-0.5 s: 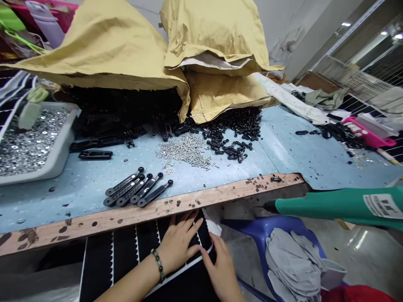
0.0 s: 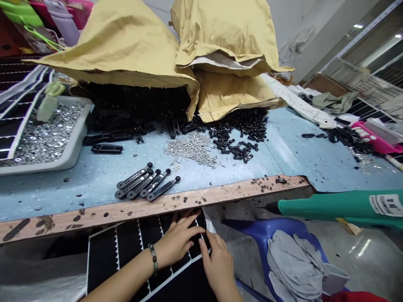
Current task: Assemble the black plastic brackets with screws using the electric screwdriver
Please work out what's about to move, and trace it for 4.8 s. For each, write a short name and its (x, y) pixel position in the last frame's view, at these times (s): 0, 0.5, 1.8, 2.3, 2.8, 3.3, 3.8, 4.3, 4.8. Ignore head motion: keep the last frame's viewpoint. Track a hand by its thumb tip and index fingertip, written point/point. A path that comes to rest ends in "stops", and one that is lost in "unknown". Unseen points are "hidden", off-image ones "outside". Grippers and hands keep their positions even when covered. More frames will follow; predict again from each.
sheet of black adhesive strips: (144, 250) (141, 249) (137, 250) (138, 245) (139, 241) (125, 228) stops
black adhesive strip: hidden hidden hidden (208, 231) (208, 237) (189, 220) (157, 181) (140, 188) (140, 184)
left hand: (186, 239)/(206, 231) (186, 240)/(205, 232) (183, 239)/(204, 228) (181, 238)/(203, 220) (183, 241)/(204, 220) (194, 225)/(200, 232) (111, 219)/(129, 198) (115, 218)/(132, 197) (114, 211)/(131, 189)
right hand: (202, 239)/(204, 231) (201, 239)/(201, 233) (212, 234)/(208, 229) (204, 237)/(210, 233) (214, 237)/(216, 238) (196, 222)/(189, 210) (161, 180)/(164, 186) (146, 181)/(150, 185) (137, 187)/(141, 179)

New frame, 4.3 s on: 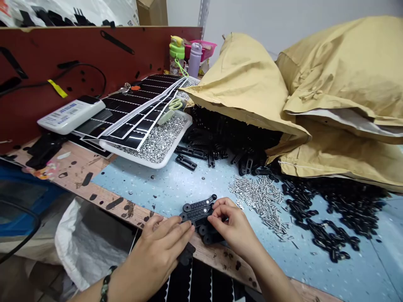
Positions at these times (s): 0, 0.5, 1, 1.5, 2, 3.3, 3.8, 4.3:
sheet of black adhesive strips: (198, 284) (198, 284) (198, 284) (198, 284) (198, 284) (198, 284) (173, 285) outside
left hand: (177, 243)/(198, 229) (180, 235)/(201, 221) (168, 241)/(187, 222) (176, 236)/(192, 217) (168, 219)/(186, 195) (201, 300)/(214, 295) outside (220, 275)/(223, 229)
right hand: (212, 215)/(215, 224) (204, 220)/(211, 213) (205, 210)/(210, 220) (200, 208)/(207, 218) (200, 212)/(197, 219) (201, 297)/(203, 296) outside (265, 297)/(264, 268)

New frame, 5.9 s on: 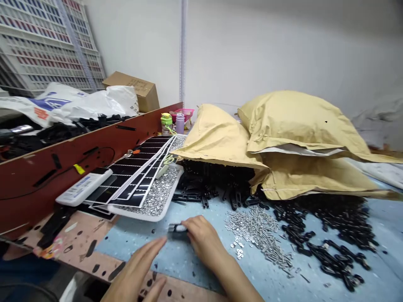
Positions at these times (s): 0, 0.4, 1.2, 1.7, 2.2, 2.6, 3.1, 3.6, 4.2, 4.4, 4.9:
black plastic bracket: (178, 229) (197, 245) (228, 258) (216, 231) (231, 240) (224, 263) (216, 258) stops
black plastic bracket: hidden hidden hidden hidden hidden (237, 200) (225, 215) (231, 222) (218, 218) (229, 225) (221, 222)
small black ball-end link: hidden (296, 213) (238, 259) (225, 226) (237, 249) (231, 274) stops
small black ball-end link: hidden hidden hidden hidden hidden hidden (281, 203) (239, 222) (228, 217) (241, 229) (233, 227)
left hand: (167, 270)/(171, 232) (207, 251)/(205, 243) (235, 264)/(235, 265) (224, 232)/(224, 235) (232, 241)/(238, 244) (222, 260)/(232, 252) (230, 212)/(229, 211) (238, 227)/(238, 227) (224, 220)/(224, 220) (232, 228)/(235, 226) (226, 226)/(230, 224)
right hand: (188, 233)/(177, 225) (283, 208)/(281, 206) (244, 261)/(235, 258) (240, 249)/(240, 252) (244, 256)/(238, 250) (238, 205)/(238, 202) (280, 207)/(276, 201) (244, 223)/(238, 222) (239, 241)/(236, 242) (243, 246)/(241, 248) (244, 251)/(236, 242)

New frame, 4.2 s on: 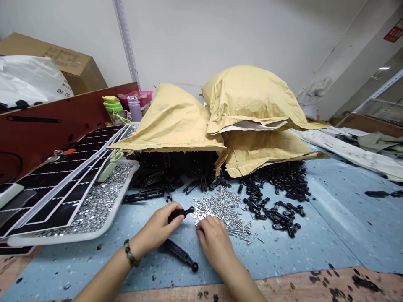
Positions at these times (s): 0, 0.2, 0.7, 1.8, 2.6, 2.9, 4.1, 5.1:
black plastic bracket: (176, 215) (188, 219) (180, 218) (170, 249) stops
black plastic bracket: hidden hidden hidden (185, 185) (177, 203) (164, 210) (166, 226) (162, 239)
small black ball-end link: (190, 210) (203, 218) (195, 219) (189, 251) stops
small black ball-end link: hidden hidden hidden hidden (201, 203) (189, 208) (197, 229) (191, 238)
left hand: (184, 214)/(185, 214) (194, 220)/(197, 217) (187, 220)/(192, 216) (175, 229)/(184, 211) (192, 206)/(188, 203) (189, 213)/(188, 209) (186, 227)/(192, 225) (164, 197)/(167, 195)
right hand: (204, 228)/(201, 231) (209, 232)/(206, 235) (208, 238)/(199, 232) (194, 188)/(185, 183) (207, 197)/(208, 194) (191, 207)/(189, 203) (200, 231)/(195, 227) (176, 208)/(174, 203)

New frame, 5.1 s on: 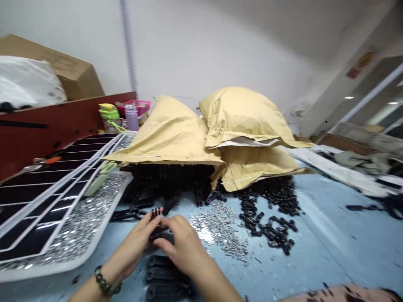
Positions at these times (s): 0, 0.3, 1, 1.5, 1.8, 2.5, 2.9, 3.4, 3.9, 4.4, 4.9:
black plastic bracket: (157, 220) (169, 223) (176, 228) (160, 239) (172, 248) (176, 230) (182, 250) (181, 242) (181, 239) (180, 241) (175, 245)
small black ball-end link: hidden (221, 196) (203, 207) (188, 226) (194, 230) (192, 227) (192, 254) (192, 246) (193, 243) (193, 245) (188, 248)
left hand: (163, 214)/(164, 210) (177, 213)/(176, 214) (185, 224)/(183, 218) (177, 236)/(183, 230) (189, 239)/(187, 245) (182, 231)/(190, 228) (185, 245)/(195, 246) (185, 236)/(192, 238) (185, 231)/(192, 233) (185, 239)/(192, 237) (182, 240)/(191, 241)
right hand: (174, 225)/(171, 219) (227, 199)/(222, 197) (201, 204)/(202, 204) (187, 226)/(188, 221) (191, 232)/(190, 231) (194, 246)/(194, 246) (199, 254)/(191, 254) (198, 250)/(191, 248) (197, 246)/(191, 243) (197, 247)/(191, 246) (195, 254)/(187, 253)

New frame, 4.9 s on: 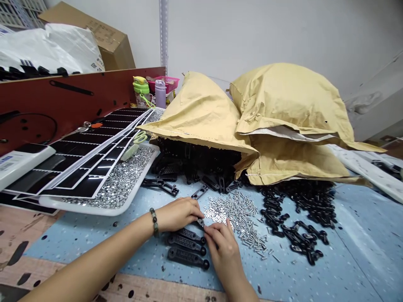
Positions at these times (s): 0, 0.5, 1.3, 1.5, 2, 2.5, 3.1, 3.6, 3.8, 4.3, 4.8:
black plastic bracket: (200, 192) (200, 189) (207, 197) (208, 199) (202, 199) (197, 210) (181, 197) (190, 209) (192, 215) (179, 215) (179, 215)
small black ball-end link: (203, 226) (203, 237) stops
small black ball-end link: hidden hidden (249, 203) (225, 200) (216, 198) (210, 217) (196, 199) (198, 213) (200, 218) (202, 223) (203, 227)
left hand: (200, 218)/(207, 220) (192, 205)/(196, 199) (214, 200)/(215, 199) (220, 204)/(220, 201) (210, 200)/(201, 207) (200, 210)/(206, 208) (187, 197)/(193, 195) (190, 204)/(198, 206) (189, 211)/(196, 214) (241, 209)/(239, 206) (233, 196)/(238, 196)
right hand: (210, 233)/(203, 230) (201, 193)/(197, 187) (247, 202)/(245, 193) (222, 200)/(219, 195) (220, 213)/(220, 199) (211, 224)/(211, 219) (196, 212)/(195, 209) (202, 215)/(195, 212) (205, 222)/(197, 218) (241, 211)/(238, 210) (244, 212)/(239, 205)

